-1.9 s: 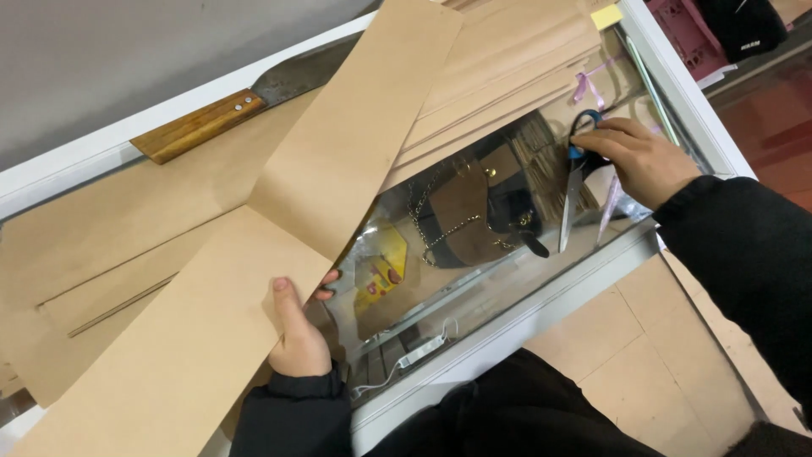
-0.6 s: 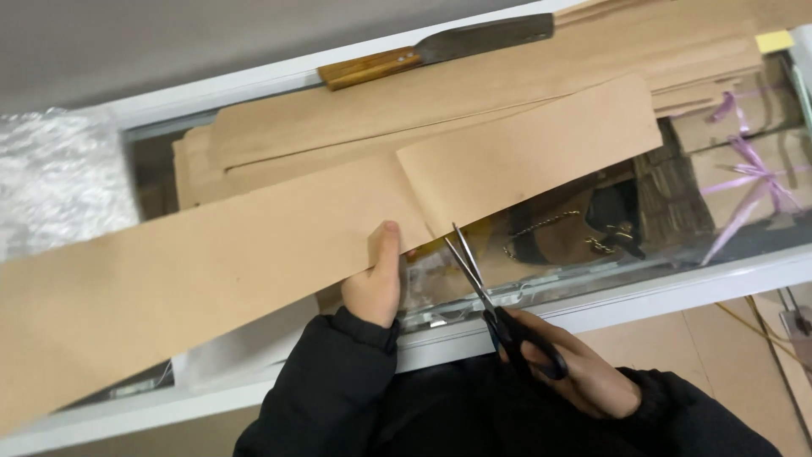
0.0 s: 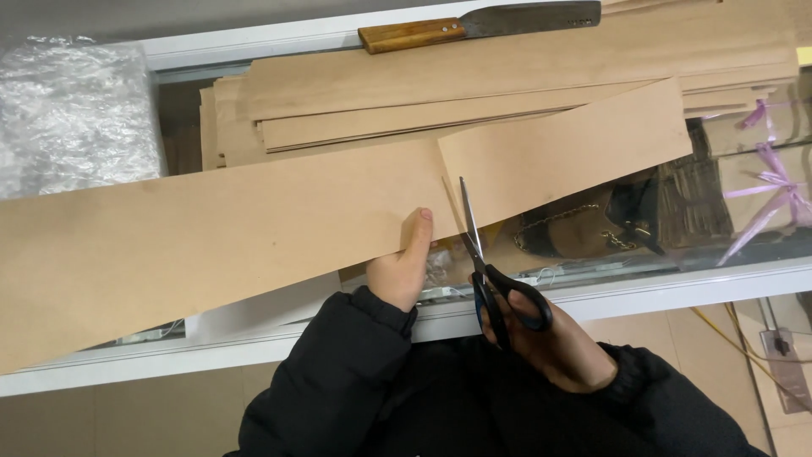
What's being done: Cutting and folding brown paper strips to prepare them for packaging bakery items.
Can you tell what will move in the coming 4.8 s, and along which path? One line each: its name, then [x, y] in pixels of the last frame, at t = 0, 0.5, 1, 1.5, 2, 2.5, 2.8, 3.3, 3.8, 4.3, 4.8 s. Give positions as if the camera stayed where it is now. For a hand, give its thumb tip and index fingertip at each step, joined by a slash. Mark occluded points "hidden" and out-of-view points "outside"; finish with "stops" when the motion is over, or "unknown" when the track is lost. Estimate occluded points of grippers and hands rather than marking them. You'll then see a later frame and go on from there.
black and blue scissors: [483, 272] [483, 271] [482, 264] [480, 262] [483, 263] [490, 236] [485, 234] [480, 230] [480, 233] [489, 226] [555, 199]
brown paper strip: [336, 212] [338, 213] [339, 209] [336, 208] [340, 207] [343, 217] [339, 217] [332, 216] [329, 219] [233, 232] [369, 180]
left hand: [424, 214]/[434, 251] [428, 217]/[429, 261] [422, 214]/[434, 244] [416, 212]/[427, 241] [418, 211]/[430, 246] [434, 224]/[440, 233] [430, 224]/[433, 226] [424, 220]/[424, 257] [422, 222]/[430, 234] [416, 225]/[426, 235] [485, 282]/[480, 253]
right hand: [511, 293]/[467, 287] [510, 293]/[469, 286] [502, 291]/[489, 304] [494, 293]/[485, 300] [496, 294]/[492, 308] [502, 256]/[488, 283] [496, 251]/[484, 274] [494, 255]/[489, 280] [492, 260]/[491, 282] [497, 261]/[492, 242] [576, 238]/[569, 191]

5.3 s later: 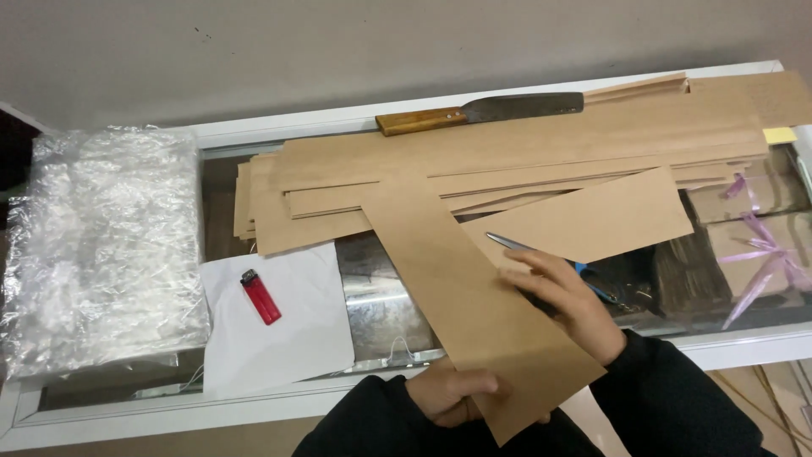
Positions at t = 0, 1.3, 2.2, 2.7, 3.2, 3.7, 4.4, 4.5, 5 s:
brown paper strip: [472, 305] [476, 301] [507, 320] [493, 304] [381, 310] [448, 287] stops
left hand: [505, 382]/[534, 346] [447, 306]/[450, 318] [472, 323]/[467, 345] [434, 325]/[422, 334] [326, 291]/[322, 285] [398, 271]/[379, 263] [396, 271]/[375, 250] [398, 275]/[376, 244] [472, 294]/[462, 254]
right hand: [518, 308]/[505, 276] [526, 282]/[543, 250] [518, 257]/[517, 258] [542, 243]/[539, 248] [433, 282]/[431, 249] [499, 265]/[505, 261] stops

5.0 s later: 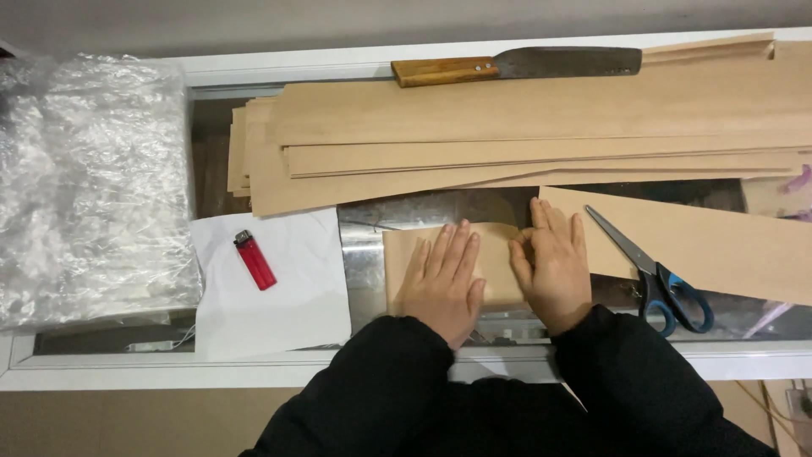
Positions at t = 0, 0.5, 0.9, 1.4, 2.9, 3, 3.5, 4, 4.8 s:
brown paper strip: [459, 268] [451, 269] [453, 267] [455, 266] [433, 269] stops
red lighter: [255, 260] [255, 260] [255, 260] [255, 260] [254, 281] [277, 277] [220, 311] [396, 275] [375, 241]
white paper sheet: [270, 282] [270, 282] [270, 282] [270, 282] [254, 303] [265, 294] [279, 275] [276, 281] [273, 279]
left hand: [482, 280]/[476, 236] [436, 279]/[397, 231] [437, 278]/[392, 229] [437, 279]/[379, 237] [384, 351]/[390, 324] [385, 354]/[384, 310] [384, 351]/[390, 314] [381, 346]/[375, 308] [373, 343]/[373, 311]
right hand: [512, 243]/[520, 244] [515, 243]/[521, 246] [460, 268]/[468, 242] [459, 276]/[488, 222] [229, 297]/[250, 275] [248, 291]/[262, 290] [195, 317]/[195, 301] [379, 282]/[378, 265] [362, 246]/[356, 244]

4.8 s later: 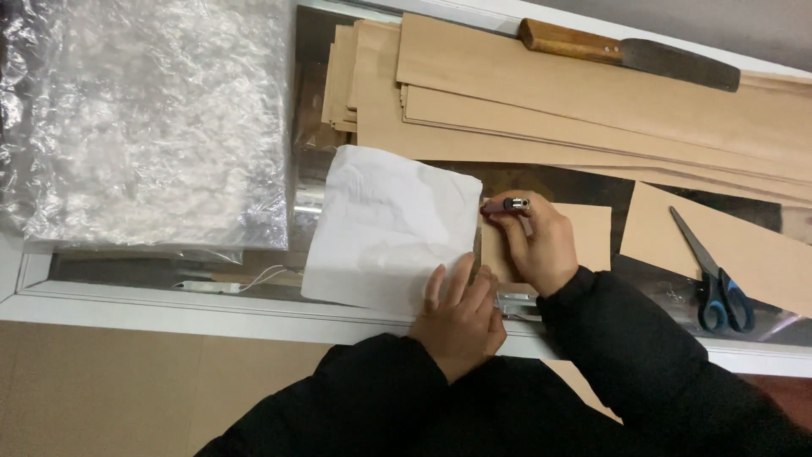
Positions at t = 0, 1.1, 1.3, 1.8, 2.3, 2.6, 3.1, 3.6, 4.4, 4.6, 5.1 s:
red lighter: [505, 207] [506, 237] [504, 252] [511, 290] [502, 289] [519, 283] [507, 298] [510, 293] [555, 257] [539, 265] [544, 269]
white paper sheet: [393, 230] [396, 234] [398, 233] [395, 232] [394, 231] [396, 231] [397, 229] [399, 229] [401, 231] [400, 233] [370, 241]
left hand: [495, 312]/[493, 280] [464, 239]/[487, 218] [464, 241]/[485, 222] [461, 240]/[485, 221] [459, 242]/[485, 222] [457, 243]/[484, 220] [453, 249]/[486, 220] [458, 247]/[486, 221] [455, 241]/[496, 219] [457, 266]/[470, 234] [481, 305]/[497, 290]
right hand: [498, 210]/[491, 207] [495, 244]/[495, 231] [498, 257]/[493, 249] [500, 295]/[496, 285] [495, 290]/[490, 279] [501, 288]/[502, 275] [491, 295]/[491, 288] [499, 294]/[494, 289] [535, 269]/[537, 255] [522, 273]/[525, 260] [525, 273]/[531, 262]

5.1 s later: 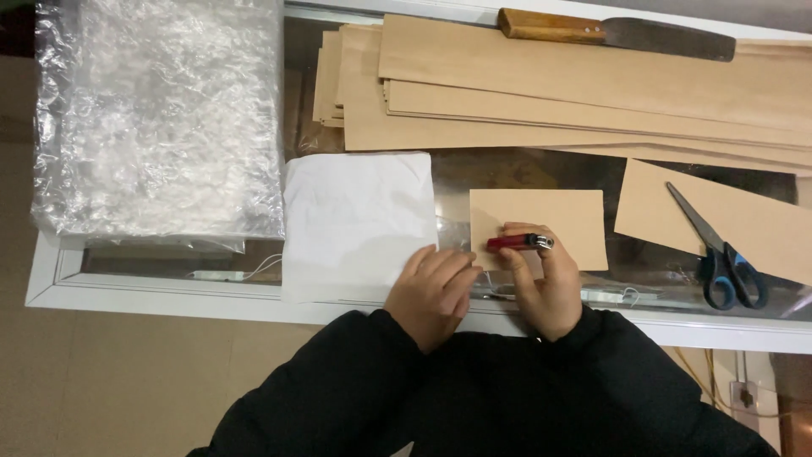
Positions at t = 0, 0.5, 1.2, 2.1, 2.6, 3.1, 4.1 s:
brown paper strip: [538, 226] [538, 226] [538, 226] [538, 226] [524, 226] [531, 216] [488, 208]
red lighter: [520, 242] [480, 221] [472, 225] [383, 236] stops
left hand: [465, 282]/[478, 267] [466, 287]/[466, 285] [467, 291]/[461, 292] [472, 293]/[478, 286] [488, 288]/[494, 252] [505, 288]/[482, 225] [503, 206]/[496, 202]
right hand: [501, 247]/[505, 235] [471, 228]/[472, 223] [465, 231]/[465, 224] [486, 234]/[491, 224] [574, 263]/[604, 247] [551, 268]/[538, 262] [720, 293]/[738, 265]

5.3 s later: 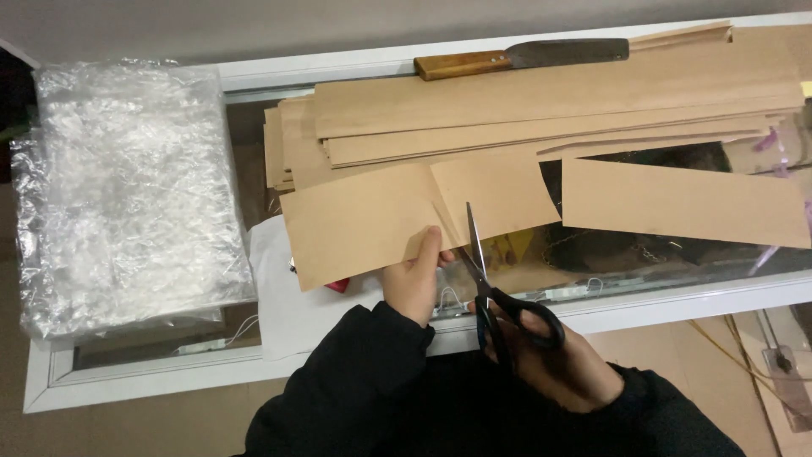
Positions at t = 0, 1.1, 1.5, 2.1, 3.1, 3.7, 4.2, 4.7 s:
black and blue scissors: [487, 293] [477, 284] [476, 283] [475, 282] [481, 278] [483, 272] stops
brown paper strip: [421, 213] [418, 218] [418, 219] [419, 217] [429, 224] [436, 231] [429, 230] [398, 239]
left hand: [433, 230]/[450, 258] [432, 235]/[452, 265] [429, 233]/[449, 264] [427, 232]/[444, 266] [437, 242]/[451, 273] [447, 249]/[459, 285] [447, 251]/[459, 287] [451, 259]/[465, 291]
right hand: [521, 313]/[476, 304] [504, 305]/[463, 290] [492, 306]/[461, 296] [494, 307]/[465, 300] [498, 299]/[474, 302] [497, 292]/[483, 306] [494, 302]/[480, 309] [497, 301]/[489, 318]

